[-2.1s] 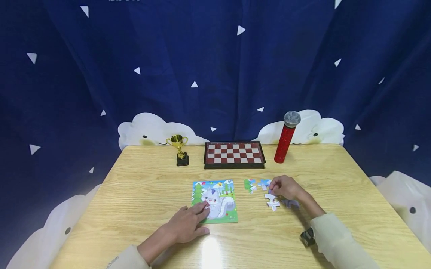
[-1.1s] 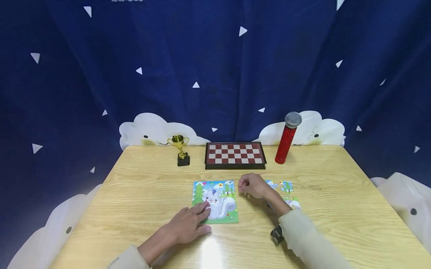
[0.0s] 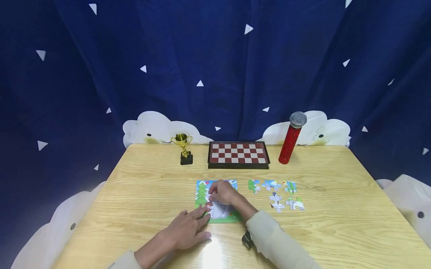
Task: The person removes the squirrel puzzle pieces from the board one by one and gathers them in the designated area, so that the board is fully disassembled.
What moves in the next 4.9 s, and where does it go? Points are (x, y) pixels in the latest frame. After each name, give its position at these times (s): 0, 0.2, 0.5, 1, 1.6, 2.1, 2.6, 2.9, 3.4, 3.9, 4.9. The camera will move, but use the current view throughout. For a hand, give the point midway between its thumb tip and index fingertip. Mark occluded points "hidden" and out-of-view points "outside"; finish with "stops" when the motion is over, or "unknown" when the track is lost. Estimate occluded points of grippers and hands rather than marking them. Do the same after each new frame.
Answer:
puzzle piece with green tree and acorn top: (204, 200) (204, 200) (204, 199) (205, 199) (229, 196) (252, 198) (258, 200) stops
right hand: (211, 196) (211, 196) (212, 195) (212, 193) (235, 189) (258, 192) (263, 196) (262, 197) (253, 197) (235, 201) (231, 202)

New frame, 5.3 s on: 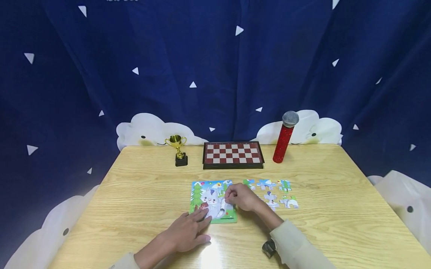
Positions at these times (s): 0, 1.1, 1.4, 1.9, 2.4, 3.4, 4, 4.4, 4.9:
corner puzzle piece with squirrel tail and grass: (228, 211) (276, 213) (287, 217) (296, 221) stops
right hand: (229, 200) (278, 201) (285, 205) (295, 210) (292, 206) (231, 203) (219, 210) (219, 208) (220, 205)

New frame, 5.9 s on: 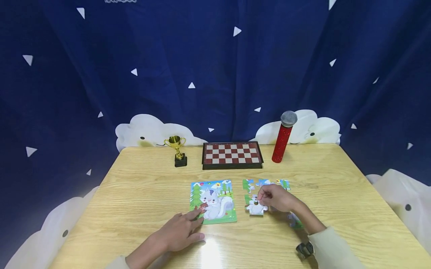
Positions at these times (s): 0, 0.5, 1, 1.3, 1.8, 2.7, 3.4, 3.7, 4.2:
puzzle piece with white squirrel body: (256, 209) (271, 215) (276, 221) stops
right hand: (262, 201) (276, 206) (280, 213) (279, 212) (262, 204) (213, 204) (202, 207) (202, 206) (205, 202)

